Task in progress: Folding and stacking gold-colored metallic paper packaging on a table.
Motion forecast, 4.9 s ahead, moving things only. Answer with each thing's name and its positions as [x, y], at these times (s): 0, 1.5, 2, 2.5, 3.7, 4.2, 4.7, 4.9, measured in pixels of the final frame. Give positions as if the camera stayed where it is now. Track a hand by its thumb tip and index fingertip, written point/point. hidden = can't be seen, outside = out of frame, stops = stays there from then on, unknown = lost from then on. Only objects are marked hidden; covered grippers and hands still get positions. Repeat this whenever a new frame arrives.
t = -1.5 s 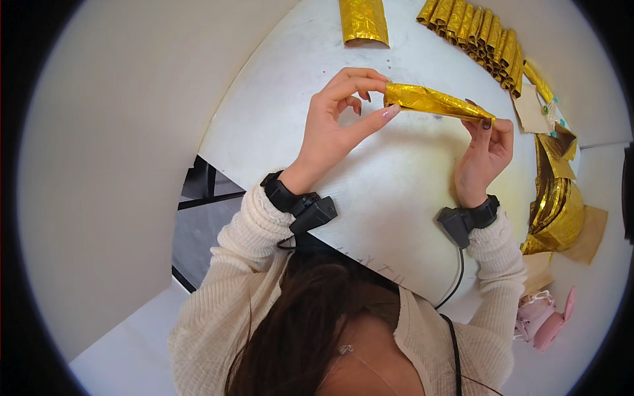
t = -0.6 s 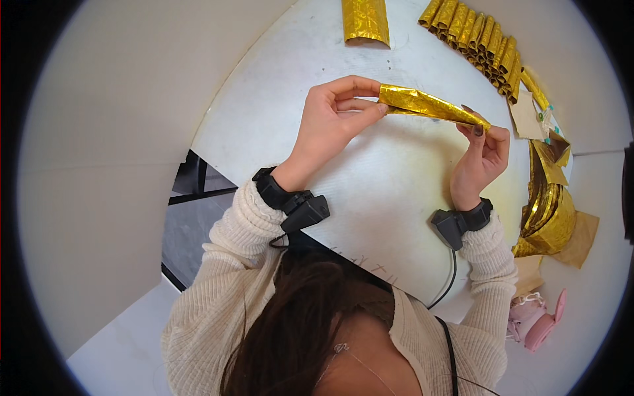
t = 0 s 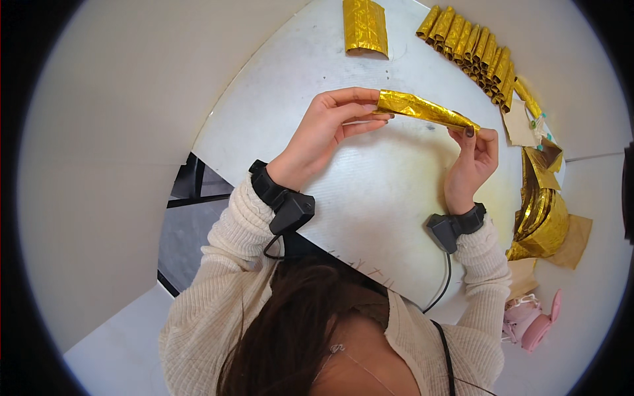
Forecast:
rolled gold paper tube: [426, 109] [422, 128] [413, 126] [412, 128] [416, 109] [413, 108] [418, 108] [413, 110]
left hand: [368, 105]/[381, 95] [387, 129]/[384, 116] [395, 126]/[397, 119] [394, 132]/[398, 122] [366, 98]/[364, 93] [360, 93]/[364, 88] [378, 109]/[369, 91] [369, 102]/[365, 95]
right hand: [469, 127]/[468, 134] [468, 123]/[461, 134] [460, 122]/[454, 133] [457, 121]/[450, 126] [457, 125]/[452, 131] [454, 127]/[449, 133] [456, 128]/[453, 133] [451, 130]/[449, 136]

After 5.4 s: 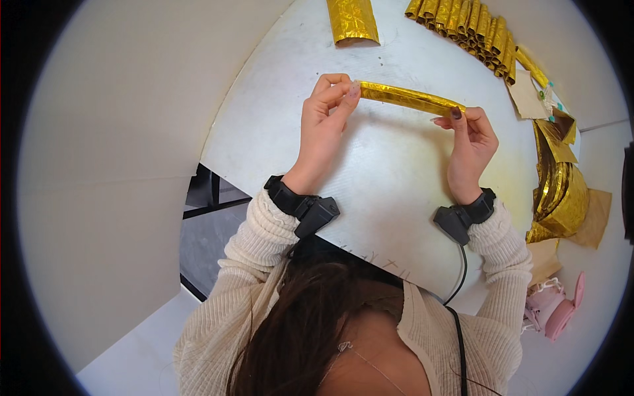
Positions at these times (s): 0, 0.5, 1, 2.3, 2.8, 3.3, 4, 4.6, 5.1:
rolled gold paper tube: [409, 98] [409, 96] [409, 98] [407, 99] [406, 99] [405, 99] [396, 127] [395, 110] [381, 106]
left hand: [357, 88]/[366, 92] [359, 93]/[357, 87] [357, 88]/[356, 88] [361, 98]/[359, 93] [361, 96]/[364, 94] [356, 96]/[353, 93] [422, 168]/[419, 115] [418, 101]/[411, 80] [370, 82]/[345, 91]
right hand: [452, 110]/[450, 116] [454, 107]/[450, 116] [450, 110]/[448, 117] [454, 107]/[449, 116] [453, 105]/[446, 115] [453, 105]/[445, 116] [438, 120]/[426, 121] [438, 128]/[423, 130] [427, 124]/[423, 126]

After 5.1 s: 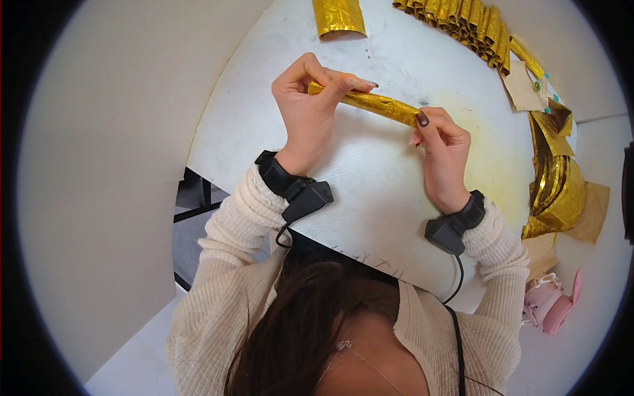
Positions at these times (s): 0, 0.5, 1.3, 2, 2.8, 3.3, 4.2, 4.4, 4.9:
rolled gold paper tube: [369, 102] [380, 108] [386, 118] [390, 120] [395, 107] [400, 104] [394, 98] [393, 87] [393, 86]
left hand: [356, 78]/[330, 87] [369, 109]/[369, 95] [389, 124]/[393, 108] [386, 130]/[390, 116] [365, 111]/[365, 102] [357, 110]/[355, 89] [338, 80]/[342, 83] [339, 68]/[329, 60] [342, 66]/[342, 64]
right hand: [419, 119]/[415, 122] [425, 115]/[422, 114] [415, 121]/[409, 115] [414, 123]/[402, 117] [432, 119]/[422, 106] [439, 115]/[426, 103] [436, 119]/[435, 114] [434, 120]/[437, 114] [429, 121]/[433, 116]

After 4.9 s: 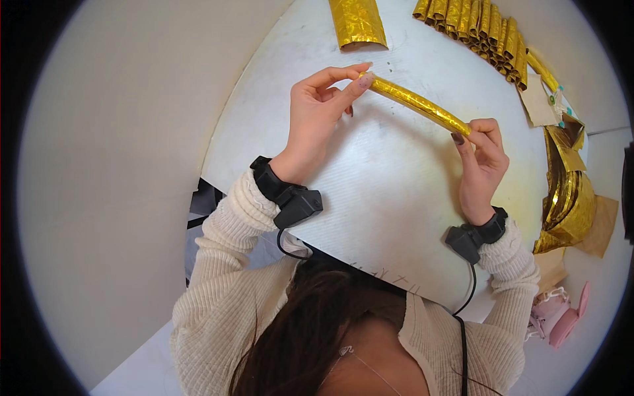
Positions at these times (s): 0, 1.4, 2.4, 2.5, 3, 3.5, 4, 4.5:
rolled gold paper tube: [417, 103] [414, 105] [418, 115] [421, 115] [416, 120] [421, 109] [437, 107] [431, 148]
left hand: [367, 80]/[365, 77] [372, 90]/[380, 87] [379, 115]/[369, 126] [377, 111]/[375, 119] [372, 110]/[371, 122] [373, 107]/[376, 112] [364, 104]/[357, 116] [439, 136]/[418, 127]
right hand: [451, 139]/[455, 133] [454, 129]/[453, 135] [459, 133]/[458, 138] [461, 131]/[460, 137] [458, 135]/[458, 140] [464, 127]/[464, 126] [485, 134]/[497, 128] [477, 185]/[485, 181]

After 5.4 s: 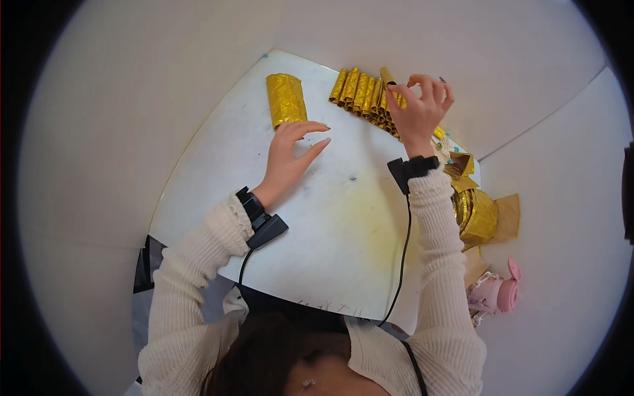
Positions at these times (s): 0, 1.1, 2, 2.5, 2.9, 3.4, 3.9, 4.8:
rolled gold paper tube: [387, 78] [381, 93] [381, 93] [398, 78] [362, 97] [358, 98] [384, 81] hidden
left hand: [325, 146]/[322, 130] [341, 109]/[350, 90] [352, 112]/[354, 89] [355, 103]/[355, 86] [363, 95]/[367, 97] [359, 94]/[365, 100] [356, 101]/[350, 84] [356, 89]/[356, 81]
right hand: [394, 89]/[397, 94] [404, 138]/[408, 133] [376, 111]/[373, 100] [413, 101]/[413, 98] [386, 126]/[382, 121] [364, 127]/[373, 110] [389, 94]/[396, 91] [433, 116]/[429, 117]

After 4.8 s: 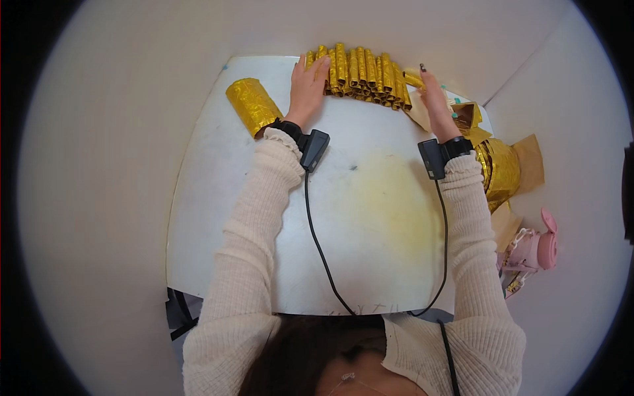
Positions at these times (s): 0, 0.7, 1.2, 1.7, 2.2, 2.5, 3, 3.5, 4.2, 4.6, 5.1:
curled stack of gold paper sheets: [254, 105] [254, 105] [254, 105] [254, 105] [312, 117] [356, 122] [270, 114] [250, 101] stops
gold paper sheet with brown back: hidden hidden hidden hidden hidden [356, 151] [346, 146] [349, 151] [343, 155] stops
right hand: [423, 69]/[420, 70] [464, 59]/[458, 50] [461, 60]/[455, 48] [286, 139]/[278, 123] [373, 114]/[365, 103] [402, 138]/[392, 124] [392, 157]/[383, 140] [384, 172]/[379, 145] [373, 161]/[384, 161] [376, 159]/[388, 158] [371, 151]/[383, 142]

